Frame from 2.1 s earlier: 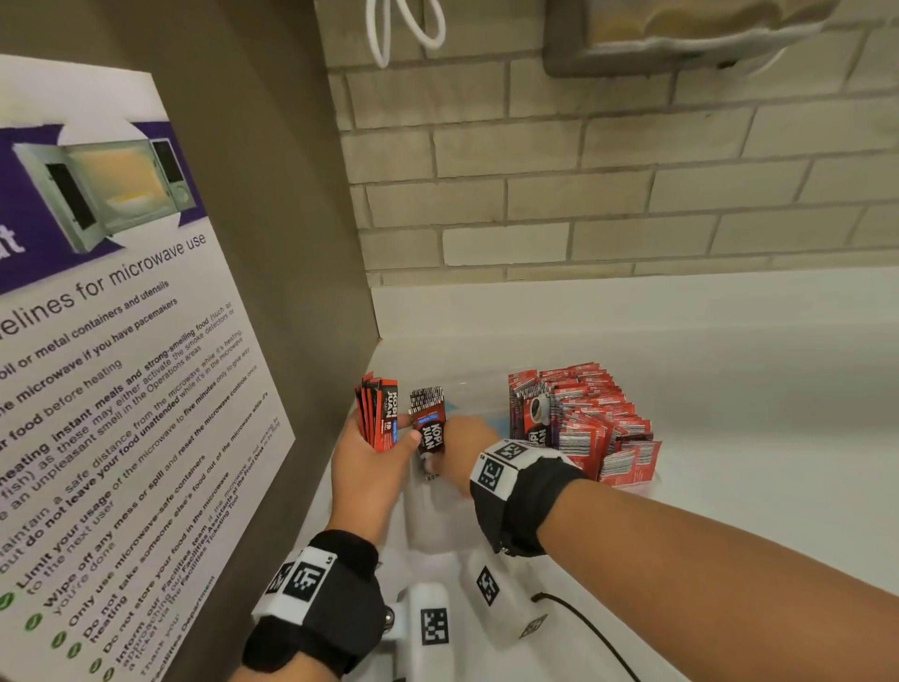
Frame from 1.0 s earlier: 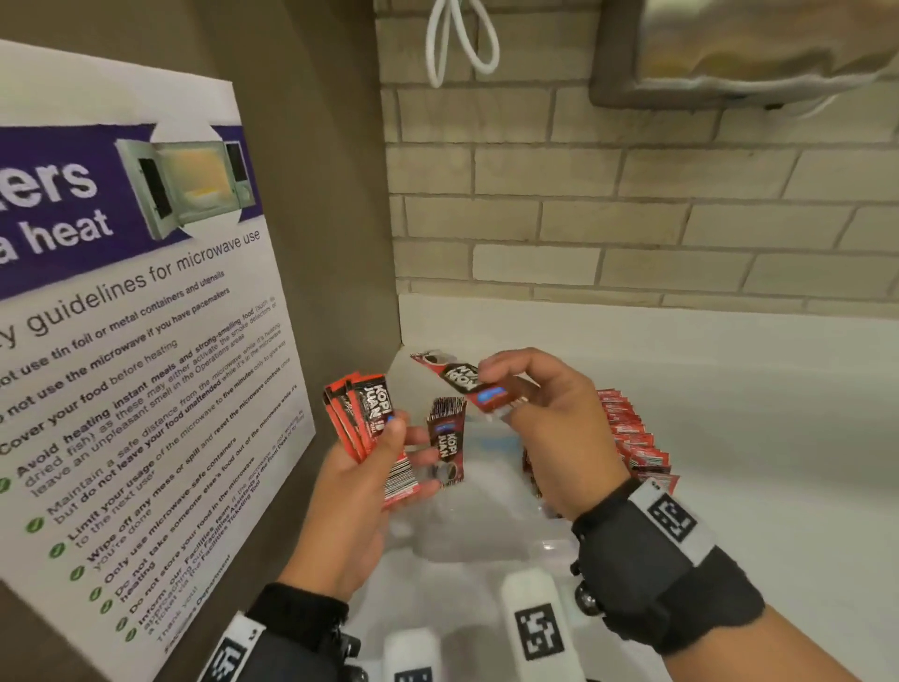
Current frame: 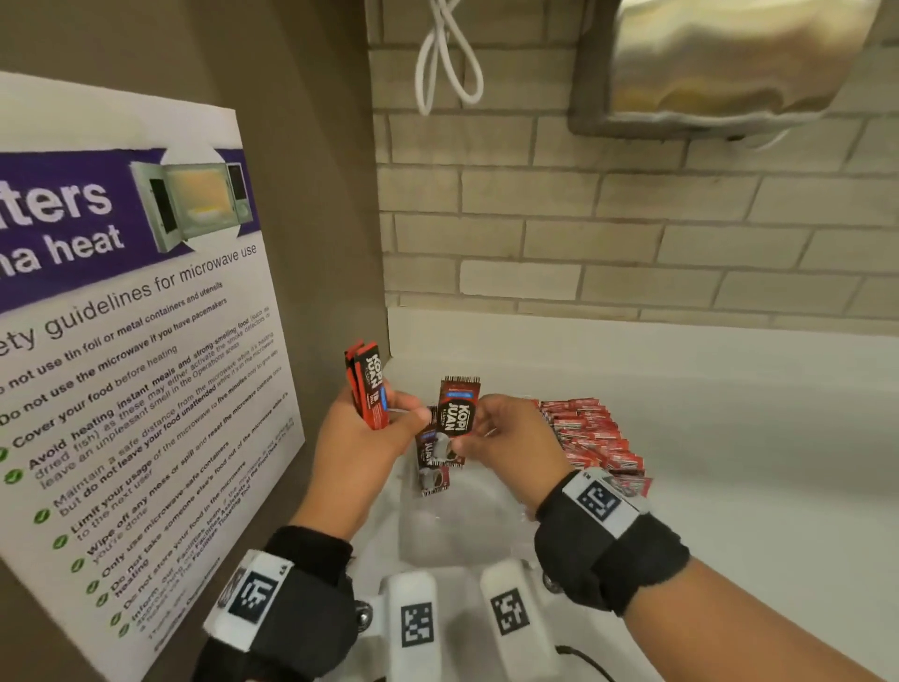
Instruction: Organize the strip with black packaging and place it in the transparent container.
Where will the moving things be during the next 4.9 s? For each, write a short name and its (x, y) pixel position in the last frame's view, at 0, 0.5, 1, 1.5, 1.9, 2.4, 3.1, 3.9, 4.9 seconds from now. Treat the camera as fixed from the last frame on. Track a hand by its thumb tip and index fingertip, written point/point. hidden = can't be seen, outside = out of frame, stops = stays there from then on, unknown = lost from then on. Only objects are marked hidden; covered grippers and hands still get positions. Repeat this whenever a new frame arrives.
bunch of red and black coffee sachets: (367, 384) (393, 456) (383, 458) (365, 432) (379, 414) (377, 398) (383, 467) (383, 476) (367, 439)
stack of black coffee sachets: (431, 465) (431, 465) (431, 465) (431, 465) (431, 465) (431, 465) (431, 465) (436, 432) (449, 453)
black Kopi Juan sachet: (455, 413) (435, 454) (433, 454) (435, 464) hidden hidden hidden hidden hidden
black Kopi Juan sachet: hidden hidden hidden hidden (476, 392) (431, 408) (431, 461) (428, 456) (435, 464)
left hand: (421, 412)/(401, 394) (422, 499)/(414, 472) (436, 479)/(412, 473) (386, 439)/(402, 424) (418, 414)/(429, 424) (416, 421)/(399, 407) (429, 509)/(405, 490) (421, 514)/(407, 495) (389, 451)/(391, 439)
right hand: (451, 446)/(457, 437) (434, 486)/(448, 480) (430, 479)/(444, 480) (440, 452)/(458, 439) (468, 398)/(471, 390) (478, 402)/(450, 359) (430, 484)/(452, 456) (427, 480)/(441, 463) (432, 471)/(461, 459)

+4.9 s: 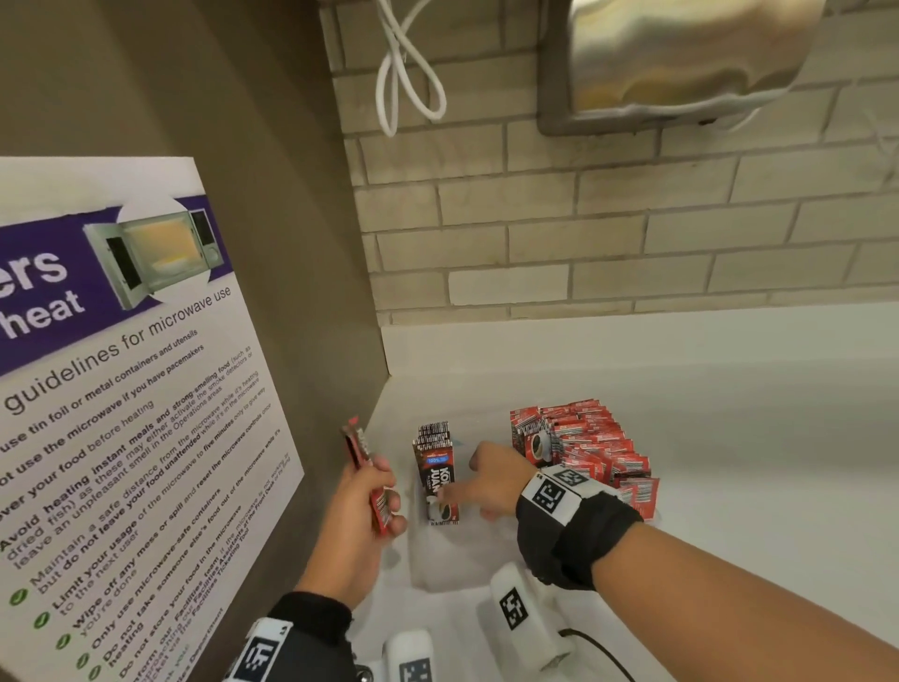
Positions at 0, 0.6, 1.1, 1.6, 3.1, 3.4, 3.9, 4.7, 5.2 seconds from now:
bunch of red and black coffee sachets: (365, 467) (378, 441) (379, 440) (374, 470) (431, 454) (419, 435) (445, 485) hidden hidden
black Kopi Juan sachet: hidden (438, 419) (430, 441) (442, 480) hidden hidden hidden hidden hidden
left hand: (389, 476)/(390, 464) (425, 447)/(430, 426) (423, 463)/(426, 434) (425, 483)/(406, 464) (395, 473)/(403, 420) (393, 435)/(387, 417) (426, 494)/(407, 433) (443, 496)/(420, 429) (439, 510)/(408, 439)
right hand: (436, 492)/(465, 475) (443, 438)/(449, 431) (466, 434)/(440, 412) (458, 502)/(467, 495) (453, 424)/(454, 402) (446, 452)/(461, 433) (461, 509)/(466, 506) (437, 504)/(447, 483) (436, 515)/(449, 480)

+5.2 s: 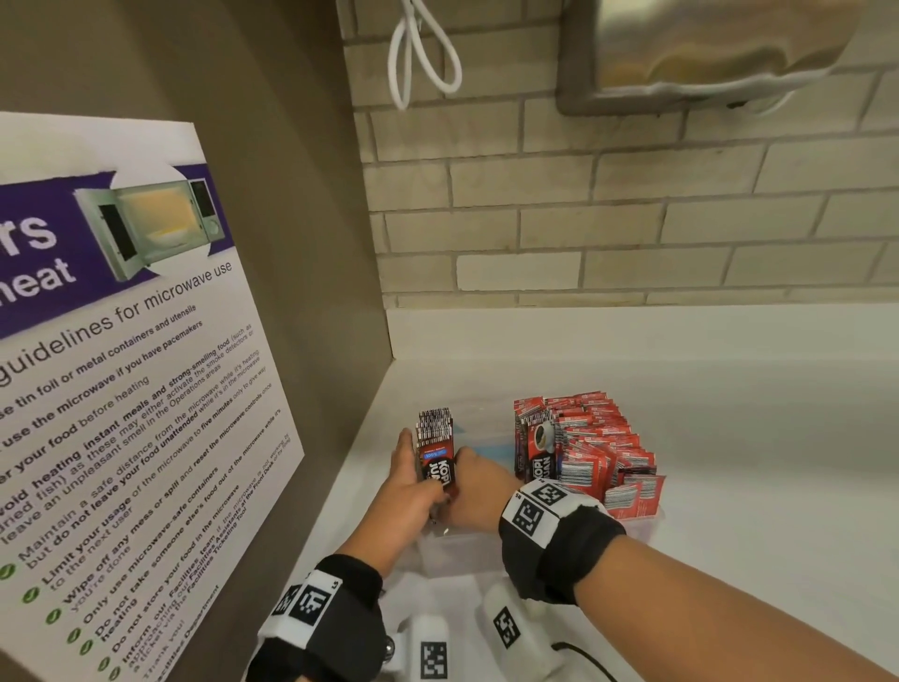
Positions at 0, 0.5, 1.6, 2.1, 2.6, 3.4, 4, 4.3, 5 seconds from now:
stack of black coffee sachets: (435, 446) (469, 440) stops
bunch of red and black coffee sachets: hidden hidden (550, 442) (547, 460) (533, 454) (443, 389) (450, 421) (364, 395) (368, 464)
black Kopi Juan sachet: hidden hidden hidden hidden hidden hidden (472, 398) (460, 398) (446, 479)
left hand: (439, 496)/(410, 424) (408, 417)/(426, 370) (542, 418)/(543, 399) (532, 426)/(541, 413) (510, 407)/(522, 391) (502, 432)/(476, 382) (496, 430)/(489, 436) (426, 410)/(420, 400) (418, 476)/(404, 464)
right hand: (435, 501)/(449, 467) (455, 465)/(455, 442) (551, 435)/(554, 386) (544, 457)/(553, 390) (540, 461)/(551, 385) (445, 442)/(453, 393) (461, 403)/(461, 384) (480, 394)/(486, 375) (448, 501)/(451, 491)

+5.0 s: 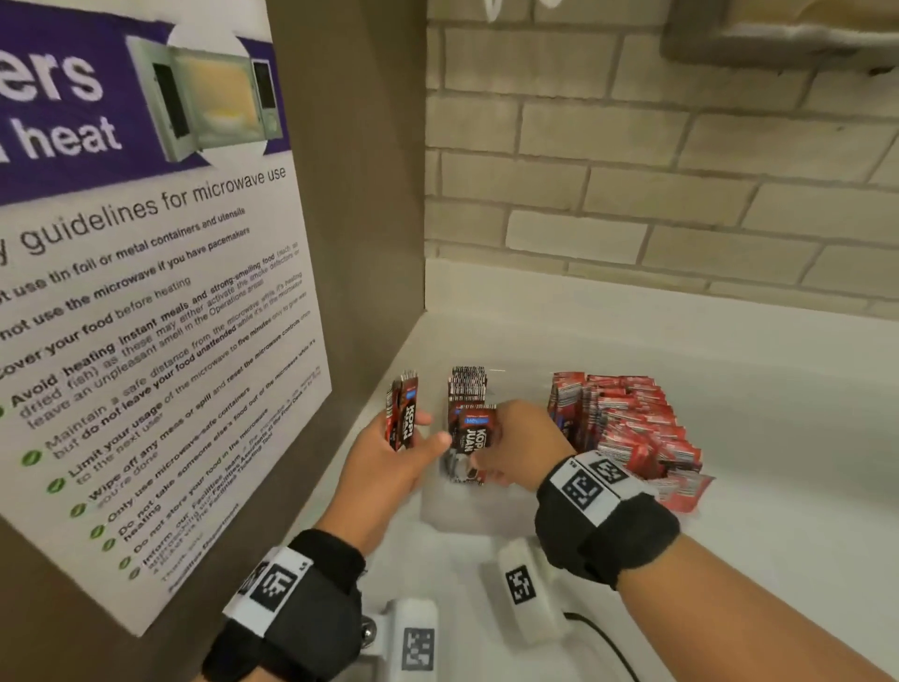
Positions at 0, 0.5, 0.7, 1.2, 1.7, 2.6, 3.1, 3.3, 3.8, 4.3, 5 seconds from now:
stack of black coffee sachets: (468, 392) (468, 392) (465, 397) (469, 390) (471, 444) stops
bunch of red and black coffee sachets: (402, 411) (413, 408) (420, 396) (415, 401) (394, 398) (405, 372) (399, 382) (379, 392) (385, 407) (417, 398) (380, 406)
black Kopi Juan sachet: hidden hidden hidden hidden hidden (454, 367) (524, 363) (486, 427) (461, 440) hidden hidden
black Kopi Juan sachet: hidden hidden hidden hidden hidden hidden hidden hidden hidden (456, 418) (486, 445)
left hand: (446, 431)/(433, 416) (448, 435)/(443, 425) (446, 421)/(445, 409) (454, 429)/(444, 406) (439, 417)/(427, 410) (455, 390)/(456, 358) (436, 392)/(431, 375) (405, 394)/(405, 380) (407, 412)/(410, 399) (458, 446)/(463, 408) (436, 422)/(404, 433)
right hand: (470, 461)/(476, 451) (463, 457)/(483, 446) (464, 449)/(473, 435) (451, 455)/(466, 423) (449, 463)/(470, 424) (450, 394)/(468, 388) (505, 398)/(517, 390) (481, 463)/(499, 449) (462, 479)/(487, 458) (473, 374)/(469, 360) (469, 480)/(469, 460)

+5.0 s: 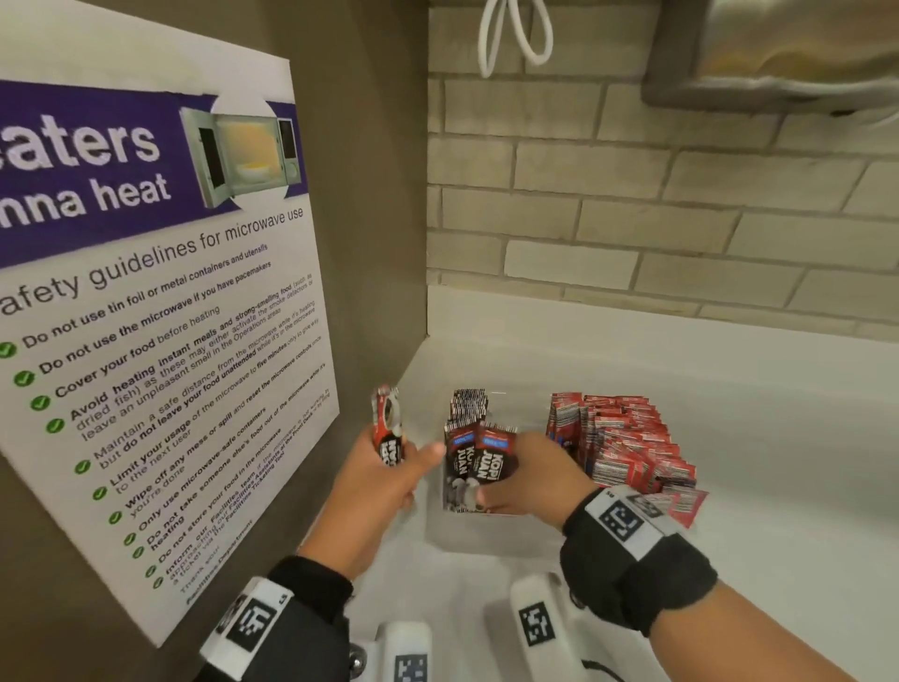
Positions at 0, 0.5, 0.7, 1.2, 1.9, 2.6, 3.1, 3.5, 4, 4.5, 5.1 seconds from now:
bunch of red and black coffee sachets: (386, 426) (415, 428) (416, 427) (417, 424) (406, 426) (406, 395) (419, 379) (401, 434) (416, 430) (400, 436) (399, 406)
black Kopi Juan sachet: (487, 464) (463, 461) (465, 465) (464, 461) (466, 461) hidden hidden hidden hidden hidden hidden
black Kopi Juan sachet: hidden hidden hidden hidden hidden (451, 416) (481, 420) (473, 460) (467, 462) (468, 465) (466, 473)
left hand: (440, 442)/(409, 451) (448, 458)/(436, 438) (448, 457)/(437, 435) (451, 456)/(442, 433) (455, 449)/(435, 431) (460, 434)/(464, 406) (467, 406)/(464, 383) (436, 451)/(435, 423) (446, 459)/(449, 437) (440, 446)/(439, 429) (408, 417)/(420, 402)
right hand: (472, 499)/(472, 479) (457, 504)/(483, 450) (452, 503)/(476, 445) (456, 493)/(476, 447) (451, 501)/(477, 445) (476, 377)/(477, 347) (474, 442)/(484, 436) (467, 486)/(478, 476) (449, 498)/(475, 446) (448, 505)/(473, 445) (481, 427)/(511, 375)

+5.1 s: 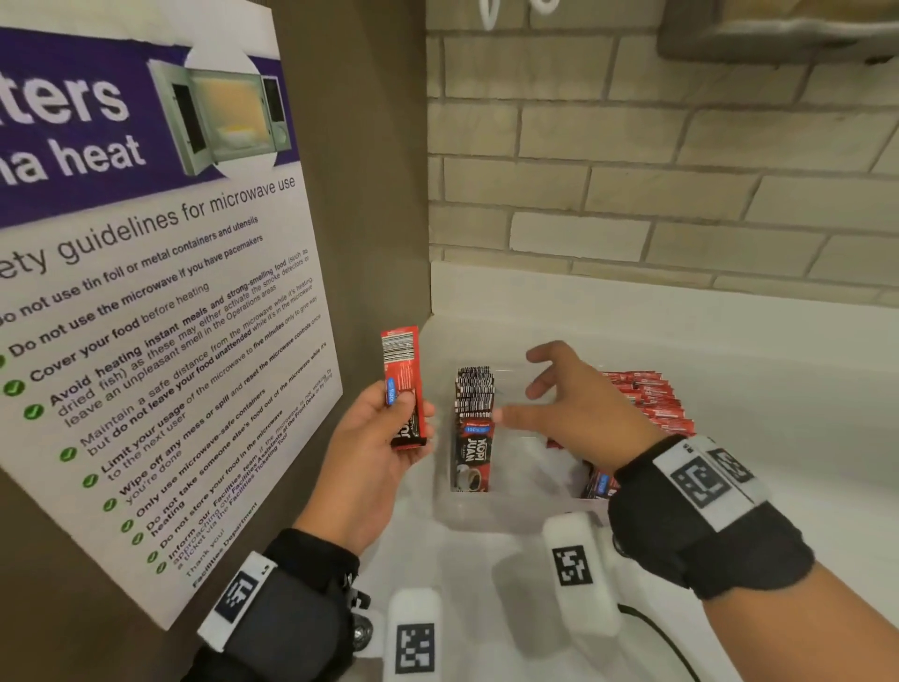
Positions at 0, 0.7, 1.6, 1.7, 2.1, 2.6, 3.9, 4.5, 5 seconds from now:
bunch of red and black coffee sachets: (403, 385) (448, 383) (475, 448) (476, 444) hidden hidden hidden hidden hidden
left hand: (412, 396)/(425, 381) (415, 388)/(416, 358) (472, 476)/(446, 380) (470, 477)/(448, 385) (461, 465)/(451, 376) (458, 458)/(449, 372) (462, 455)/(462, 364) (468, 460)/(457, 370) (460, 463)/(452, 366)
right hand: (488, 406)/(518, 352) (471, 409)/(454, 399) (481, 474)/(496, 457) (477, 480)/(492, 455) (476, 478)/(495, 373) (467, 468)/(486, 379) (457, 479)/(474, 382) (460, 461)/(483, 381) (460, 483)/(481, 379)

